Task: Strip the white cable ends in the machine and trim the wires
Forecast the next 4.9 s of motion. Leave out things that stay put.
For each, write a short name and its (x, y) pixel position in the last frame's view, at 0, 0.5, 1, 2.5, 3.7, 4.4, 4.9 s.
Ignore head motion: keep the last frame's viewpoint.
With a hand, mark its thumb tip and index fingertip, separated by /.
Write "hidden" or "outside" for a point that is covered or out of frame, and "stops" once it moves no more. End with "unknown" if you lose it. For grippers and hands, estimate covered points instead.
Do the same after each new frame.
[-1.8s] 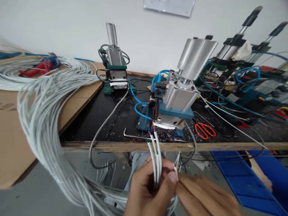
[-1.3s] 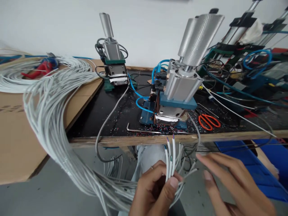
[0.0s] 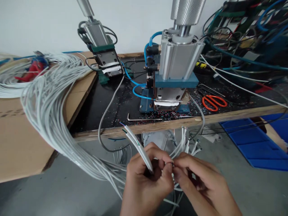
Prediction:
bundle of white cables: (50, 129) (59, 129) (67, 126) (64, 127) (62, 129) (59, 127) (51, 133)
single white cable: (174, 180) (177, 174) (175, 190) (176, 190) (170, 186) (175, 175) (174, 157)
left hand: (171, 160)/(176, 171) (169, 169)/(179, 174) (170, 160)/(167, 172) (173, 163)/(174, 173) (170, 156)/(172, 166) (169, 150)/(168, 162) (171, 146)/(172, 158)
right hand: (174, 168)/(171, 178) (187, 172)/(182, 185) (172, 163)/(170, 182) (176, 165)/(172, 182) (174, 160)/(166, 174) (178, 164)/(172, 159) (188, 180)/(167, 158)

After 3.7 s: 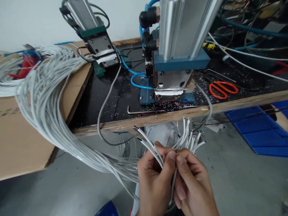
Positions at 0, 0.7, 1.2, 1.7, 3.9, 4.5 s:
bundle of white cables: (49, 126) (44, 124) (37, 131) (41, 128) hidden (95, 140)
single white cable: (174, 180) (179, 168) (178, 150) (183, 148) (185, 112) (182, 111)
left hand: (173, 149)/(176, 159) (172, 143)/(171, 155) (174, 139)/(175, 151) (157, 130)/(161, 136) unknown
right hand: (177, 154)/(169, 167) (182, 157)/(176, 153) (194, 173)/(170, 152) (195, 149)/(178, 137) (178, 98)/(175, 96) (177, 96)/(172, 96)

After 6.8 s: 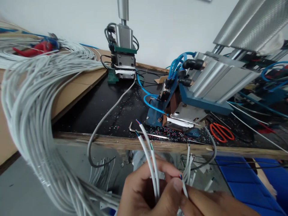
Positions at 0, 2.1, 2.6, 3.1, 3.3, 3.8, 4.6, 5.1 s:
bundle of white cables: hidden hidden hidden hidden (86, 126) (85, 123) (74, 116) (39, 116)
single white cable: hidden hidden hidden outside (178, 215) (182, 212) outside (183, 191)

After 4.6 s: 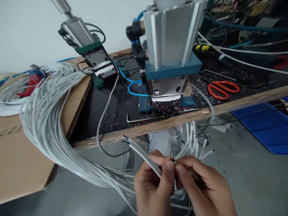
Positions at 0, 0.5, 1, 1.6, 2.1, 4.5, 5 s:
bundle of white cables: (47, 138) (23, 148) (31, 155) (69, 153) (67, 152) hidden hidden
single white cable: (175, 180) (170, 158) (172, 127) (172, 122) (172, 121) hidden hidden
left hand: (179, 160)/(173, 168) (160, 136)/(155, 150) (140, 139)/(143, 137) (148, 138)/(148, 133) (145, 132)/(148, 135) unknown
right hand: (175, 164)/(175, 181) (196, 177)/(170, 170) (179, 121)/(171, 116) (177, 117)/(169, 109) (178, 116)/(170, 109) unknown

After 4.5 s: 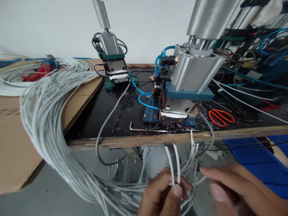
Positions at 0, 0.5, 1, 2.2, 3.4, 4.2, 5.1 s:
bundle of white cables: hidden hidden (51, 144) (68, 145) (76, 143) (73, 142) (76, 142)
single white cable: hidden hidden (178, 196) outside outside outside outside

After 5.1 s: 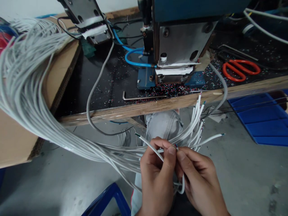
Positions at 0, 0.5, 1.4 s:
bundle of white cables: (32, 117) (32, 118) (38, 115)

